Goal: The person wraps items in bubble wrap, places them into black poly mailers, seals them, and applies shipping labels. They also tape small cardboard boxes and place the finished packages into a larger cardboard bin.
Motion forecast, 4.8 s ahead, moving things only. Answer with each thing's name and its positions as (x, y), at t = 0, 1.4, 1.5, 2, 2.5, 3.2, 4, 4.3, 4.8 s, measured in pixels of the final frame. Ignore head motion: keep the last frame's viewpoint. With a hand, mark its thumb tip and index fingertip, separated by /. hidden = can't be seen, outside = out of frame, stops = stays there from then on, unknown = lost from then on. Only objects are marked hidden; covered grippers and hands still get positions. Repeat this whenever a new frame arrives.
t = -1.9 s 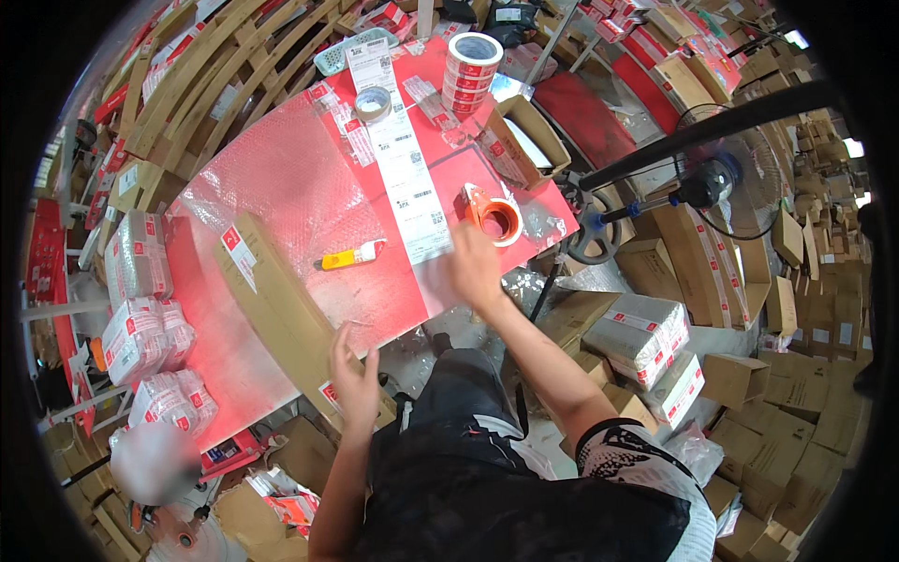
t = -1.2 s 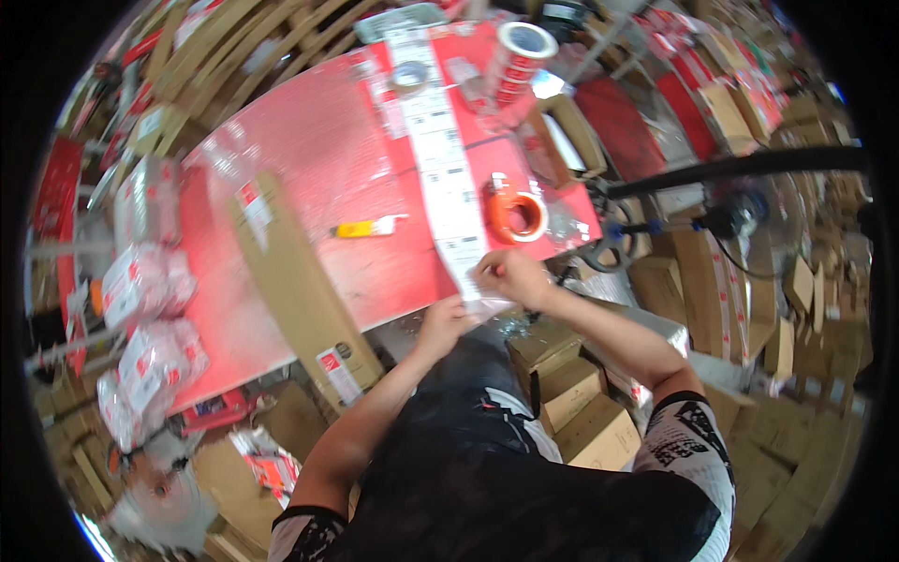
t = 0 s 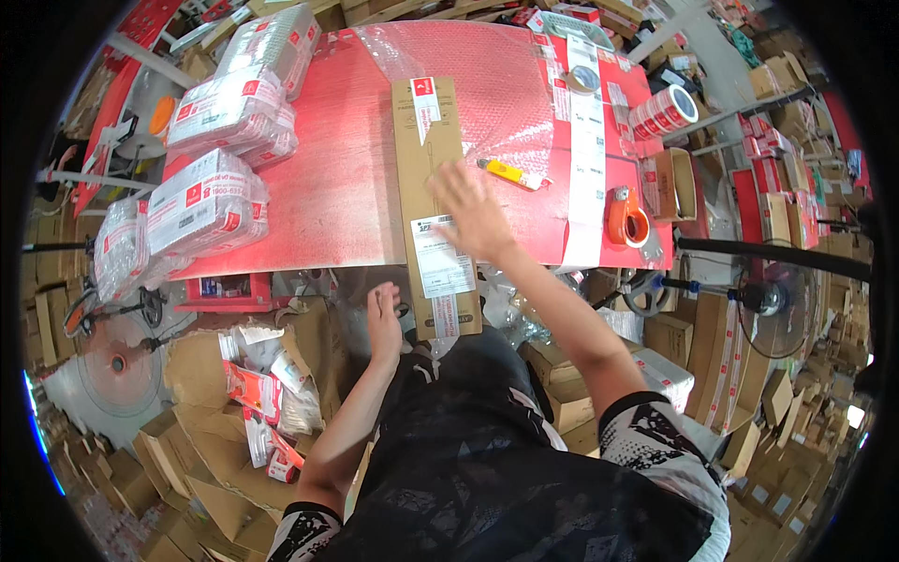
orange tape dispenser: (628, 222) (628, 222) (628, 222) (628, 222) (628, 222) (628, 222) (631, 222) (619, 201) (506, 226)
cardboard box with black printed panel: hidden (448, 498) (448, 498) (448, 498) (448, 498) (500, 561) (456, 256) (473, 225) (455, 211)
left hand: (383, 287)/(392, 285) (461, 402)/(466, 397) (474, 352)/(481, 342) (489, 325)/(488, 304) (511, 344)/(511, 324) (535, 464)/(516, 456) (389, 212)/(380, 189) (396, 187)/(388, 175) (383, 161)/(392, 175)
right hand: (436, 242)/(435, 193) (441, 514)/(439, 512) (422, 517)/(419, 516) (418, 493)/(418, 509) (407, 452)/(408, 472) outside (608, 224)/(625, 224) (618, 219)/(624, 201) (508, 265)/(490, 222)

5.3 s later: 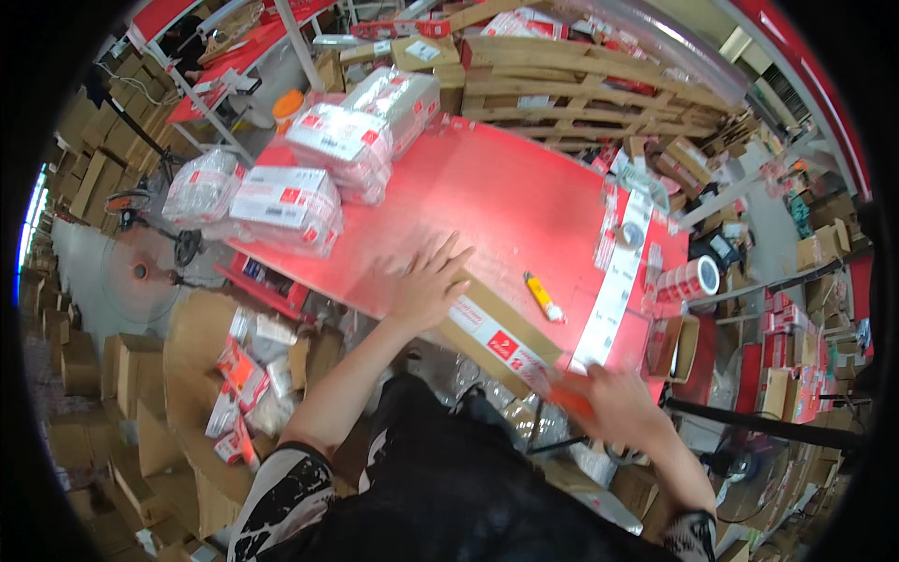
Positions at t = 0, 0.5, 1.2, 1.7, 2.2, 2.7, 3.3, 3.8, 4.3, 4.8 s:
strip of shipping labels: (617, 288) (617, 288) (617, 288) (617, 288) (617, 288) (617, 288) (592, 314) (602, 312) (592, 304) (599, 290)
orange tape dispenser: (573, 399) (495, 336) (527, 380) (499, 395) (559, 417) (629, 368) stops
cardboard box with black printed panel: (492, 330) (417, 259) (474, 322) (420, 301) (430, 306) (435, 297) (444, 302) (444, 302) (444, 302) (461, 304)
white shipping label: hidden hidden hidden hidden (593, 340) (593, 340) (568, 386) (574, 383) (608, 219) (454, 318)
left hand: (466, 283)/(466, 249) (400, 219)/(393, 223) (447, 248)/(434, 262) (397, 207)/(404, 227) (372, 263)/(384, 286) (429, 327)/(413, 282) (538, 412)/(544, 407) (542, 414)/(548, 411) (526, 412)/(515, 399) (435, 343)/(418, 295)
right hand: (554, 393)/(540, 361) (491, 359)/(477, 319) (525, 407)/(519, 370) (492, 402)/(490, 365) (557, 435)/(549, 417) (607, 372)/(621, 353) (554, 430)/(557, 421) (563, 415)/(569, 411) (615, 237)/(628, 209) (478, 281)/(502, 247)

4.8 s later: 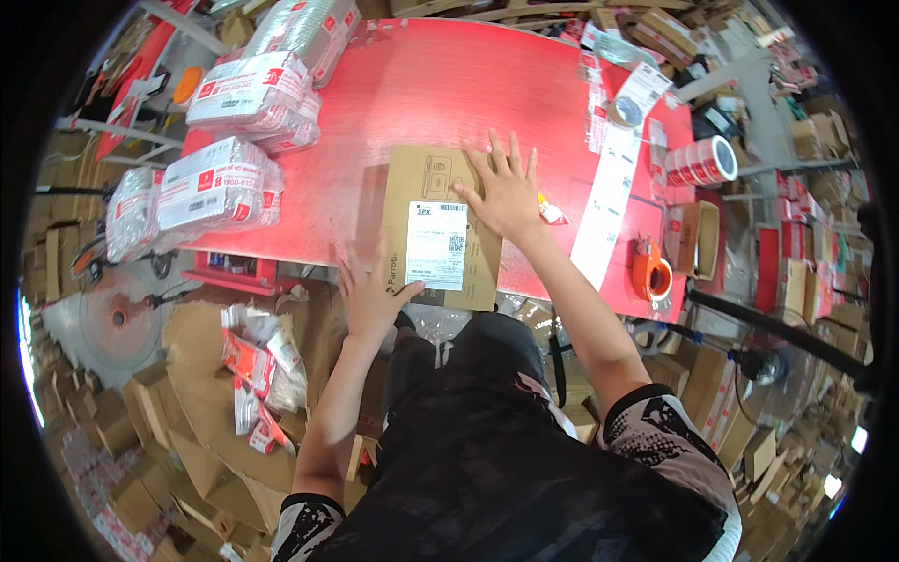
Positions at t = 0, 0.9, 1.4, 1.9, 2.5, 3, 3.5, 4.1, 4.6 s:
pink plastic product packet: hidden hidden hidden hidden (447, 207) (452, 208) (398, 217) (438, 249) (431, 291)
black poly mailer: hidden hidden hidden hidden hidden (378, 160) (359, 139) (401, 165) (448, 213)
left hand: (421, 282)/(386, 233) (289, 347)/(294, 341) (261, 292)/(259, 289) (339, 278)/(339, 264) outside (382, 197)/(396, 167) (370, 214)/(375, 204) (365, 213)/(356, 204) (384, 271)/(380, 242)
right hand: (455, 197)/(474, 150) (412, 168)/(429, 135) (361, 242)/(366, 195) (348, 244)/(351, 207) unknown

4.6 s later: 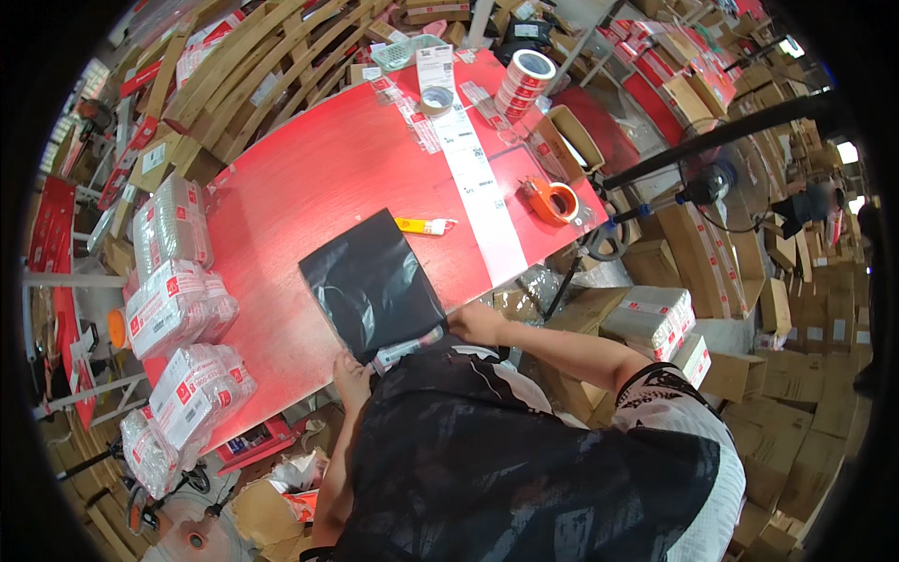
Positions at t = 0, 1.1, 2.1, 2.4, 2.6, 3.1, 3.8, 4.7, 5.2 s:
strip of shipping labels: (469, 169) (469, 169) (474, 189) (473, 177) (472, 172) (464, 161) (464, 161) (464, 161) (481, 185)
black poly mailer: (372, 285) (391, 283) (395, 283) (395, 283) (395, 283) (358, 292) (277, 38) hidden hidden
bubble-wrapped package with red and white tape: (149, 450) (149, 450) (149, 450) (149, 450) (149, 450) (149, 450) (149, 458) (358, 298) (366, 292)
white shipping label: hidden (490, 242) (520, 271) (522, 253) (538, 259) (357, 300) (274, 39) hidden hidden
white shipping label: hidden hidden hidden hidden hidden hidden hidden (501, 215) (533, 259)
left hand: (361, 362)/(342, 343) (410, 354)/(417, 321) (525, 309)/(527, 304) (525, 299)/(529, 289) (528, 295)/(530, 287) (458, 277)/(439, 252) (150, 463)/(167, 474) (348, 343)/(318, 335) (522, 287)/(496, 250)
right hand: (447, 324)/(451, 323) (532, 351)/(514, 334) (537, 330)/(533, 318) (538, 291)/(537, 282) (538, 241)/(536, 238) (401, 328)/(370, 290) (373, 257)/(366, 254) (417, 312)/(406, 288) (549, 318)/(549, 307)

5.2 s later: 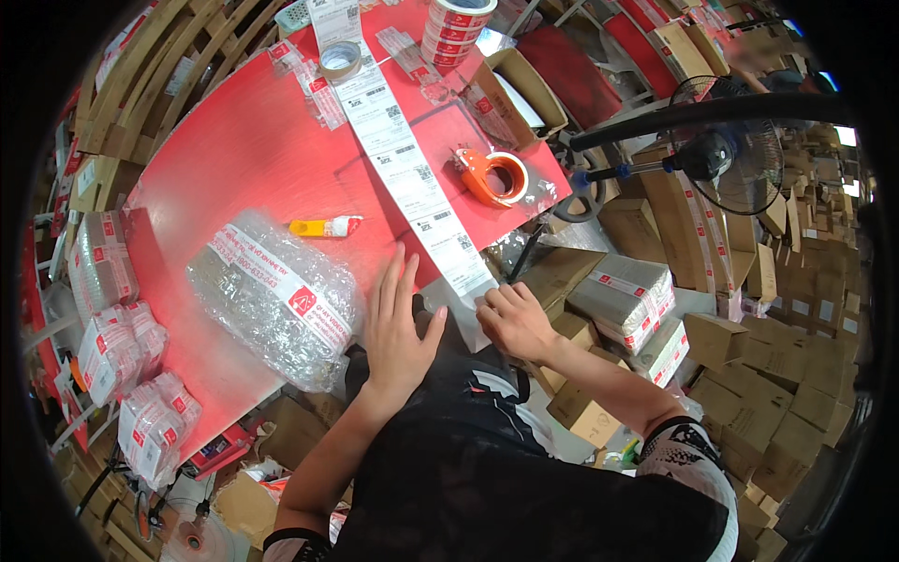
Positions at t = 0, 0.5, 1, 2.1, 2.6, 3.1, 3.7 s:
strip of shipping labels: (398, 157) (398, 163) (406, 127) stops
long flat cardboard box with line drawing: hidden hidden hidden hidden (462, 544) (457, 507) (474, 491)
white shipping label: (458, 260) (451, 261) (449, 231) (227, 299) hidden hidden hidden
left hand: (438, 306)/(401, 260) (469, 303)/(474, 286) (483, 275)/(486, 254) (265, 328)/(240, 314) (435, 231)/(450, 197) (392, 377)/(396, 360) (373, 375)/(364, 355)
right hand: (486, 325)/(485, 313) (480, 299)/(474, 287) (490, 248)/(484, 240) (259, 289)/(268, 238) (455, 450)/(460, 446) (461, 504)/(464, 506) (459, 484)/(471, 496)

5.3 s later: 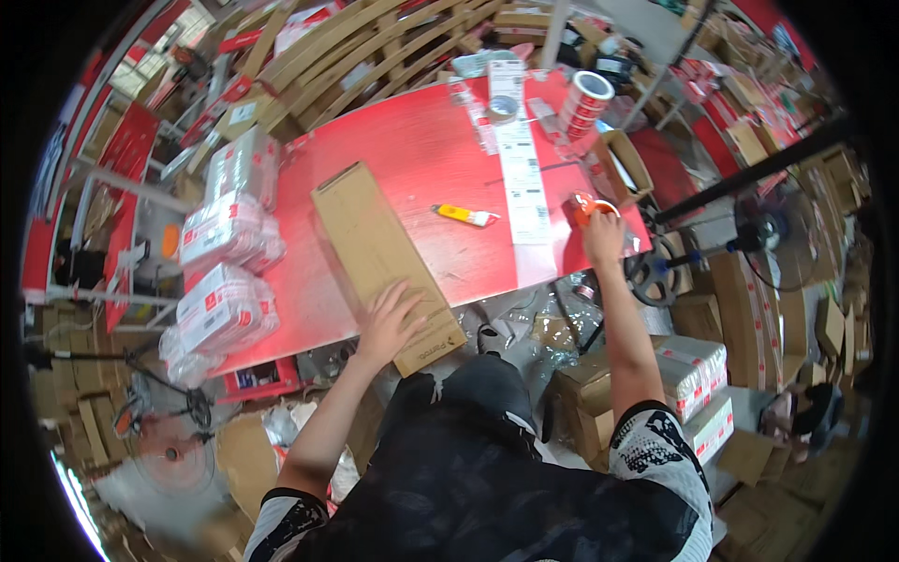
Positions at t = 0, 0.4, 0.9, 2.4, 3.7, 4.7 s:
orange tape dispenser: (594, 212) (449, 354) (457, 392) (462, 394) (576, 220) (582, 225)
long flat cardboard box with line drawing: (386, 264) (372, 266) (369, 273) (393, 260) stops
left hand: (423, 322)/(422, 292) (427, 316)/(436, 327) (396, 289)/(375, 255) (439, 345)/(452, 367) (462, 296)/(467, 285) (531, 308)/(533, 301)
right hand: (581, 225)/(593, 214) (466, 370)/(474, 336) (456, 408)/(446, 381) (465, 418)/(454, 383) (560, 236)/(561, 211) (537, 193)/(541, 186)

